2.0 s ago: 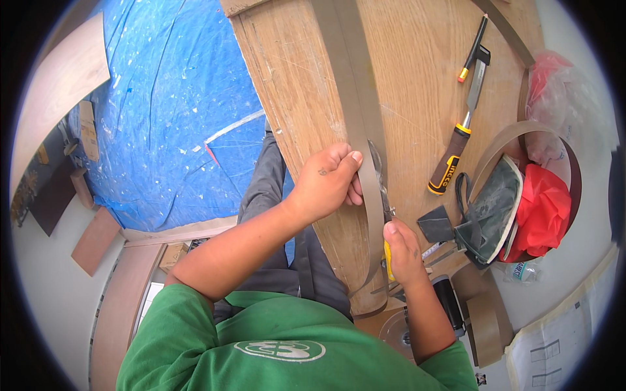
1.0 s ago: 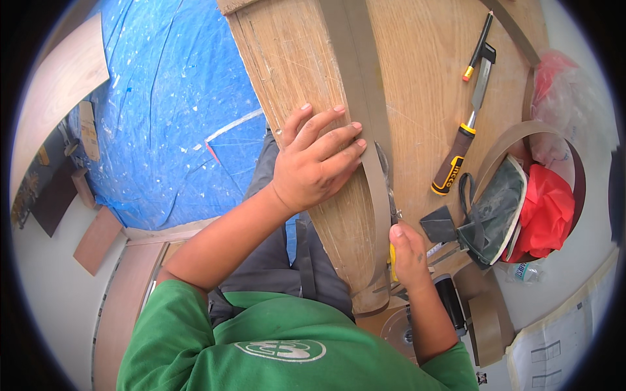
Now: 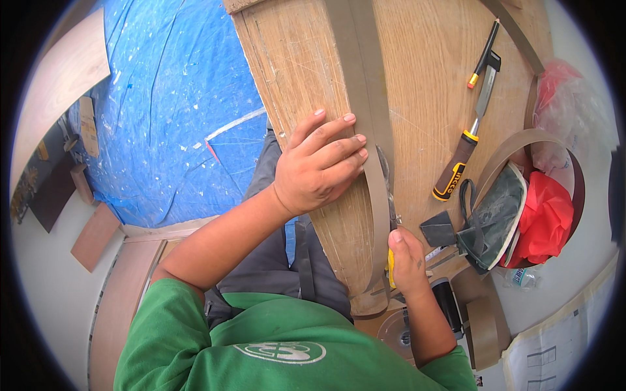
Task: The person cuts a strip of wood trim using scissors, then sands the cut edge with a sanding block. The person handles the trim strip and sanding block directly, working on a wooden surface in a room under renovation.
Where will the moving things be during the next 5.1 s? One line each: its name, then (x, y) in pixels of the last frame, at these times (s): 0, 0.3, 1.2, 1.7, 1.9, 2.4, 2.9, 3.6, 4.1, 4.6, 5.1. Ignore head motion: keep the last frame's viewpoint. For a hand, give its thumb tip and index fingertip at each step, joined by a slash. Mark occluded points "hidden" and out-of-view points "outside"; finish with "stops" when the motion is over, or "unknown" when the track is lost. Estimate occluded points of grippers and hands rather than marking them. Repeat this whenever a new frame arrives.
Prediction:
long gray-brown trim strip: (373, 135) (372, 134) (369, 131) (369, 131) (369, 132) (369, 128) (370, 129) (370, 126) (376, 127) (377, 123) (374, 120)
left hand: (353, 166)/(360, 157) (352, 168)/(359, 161) (347, 173)/(355, 164) (347, 173)/(354, 167) (346, 175)/(354, 167) (344, 179)/(355, 169) (346, 180)/(357, 169) (348, 177)/(357, 168) (363, 136)/(362, 150) (367, 131)/(361, 152) (364, 135)/(354, 156)

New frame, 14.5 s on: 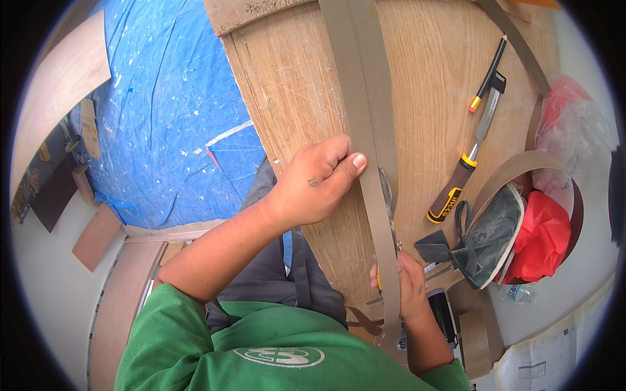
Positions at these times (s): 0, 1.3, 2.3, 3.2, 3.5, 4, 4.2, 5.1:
yellow-handled metal snips: (394, 239) (393, 248) (393, 246) (396, 248) (397, 245) (397, 246) (398, 250) (390, 254)
long gray-brown trim strip: (375, 149) (378, 162) (378, 158) (379, 159) (379, 159) (379, 159) (380, 162) (374, 171)
left hand: (360, 158)/(341, 174) (364, 175)/(348, 189) (366, 180)/(350, 194) (363, 170)/(345, 186) (363, 170)/(345, 185) (364, 172)/(345, 187) (366, 172)/(349, 190) (362, 179)/(344, 197)
right hand: (396, 259)/(377, 262) (390, 269)/(380, 274) (391, 266)/(378, 271) (390, 268)/(380, 265) (392, 266)/(380, 265) (392, 268)/(382, 268) (390, 271)/(383, 269) (385, 273)/(376, 274)

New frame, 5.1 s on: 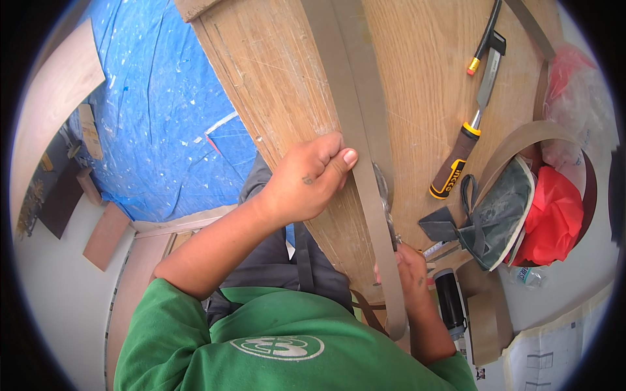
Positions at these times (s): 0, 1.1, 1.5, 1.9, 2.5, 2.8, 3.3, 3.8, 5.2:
yellow-handled metal snips: (392, 233) (392, 229) (393, 229) (393, 228) (393, 225) (393, 217) (393, 212) (396, 210) (394, 206)
long gray-brown trim strip: (367, 144) (369, 141) (369, 141) (368, 140) (368, 138) (366, 131) stops
left hand: (353, 152)/(336, 173) (353, 158)/(337, 174) (353, 158)/(337, 173) (353, 158)/(336, 174) (354, 157)/(336, 175) (352, 158)/(330, 165) (334, 107)/(336, 63) stops
right hand: (387, 253)/(378, 255) (391, 249)/(379, 255) (391, 249)/(378, 255) (389, 249)/(382, 253) (391, 244)/(381, 249) (386, 240)/(379, 242) (388, 235)/(383, 236) (390, 230)/(380, 232) (389, 226)/(379, 227)

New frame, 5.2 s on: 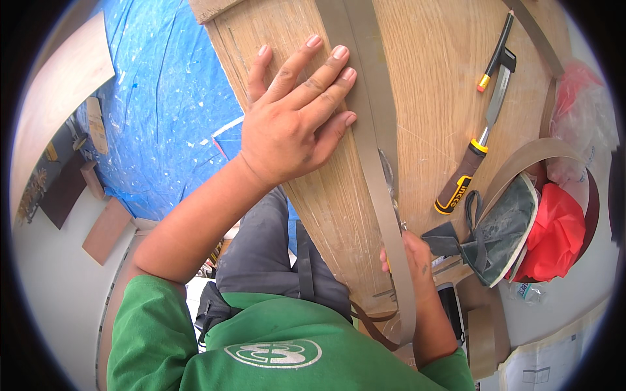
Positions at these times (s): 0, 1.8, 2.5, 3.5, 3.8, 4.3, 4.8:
yellow-handled metal snips: (398, 219) (399, 215) (399, 207) stops
long gray-brown trim strip: (376, 140) (374, 135) (374, 127) stops
right hand: (392, 239)/(382, 240) (394, 236)/(383, 237) (393, 229)/(382, 228) (396, 225)/(387, 227) (396, 225)/(386, 229) stops

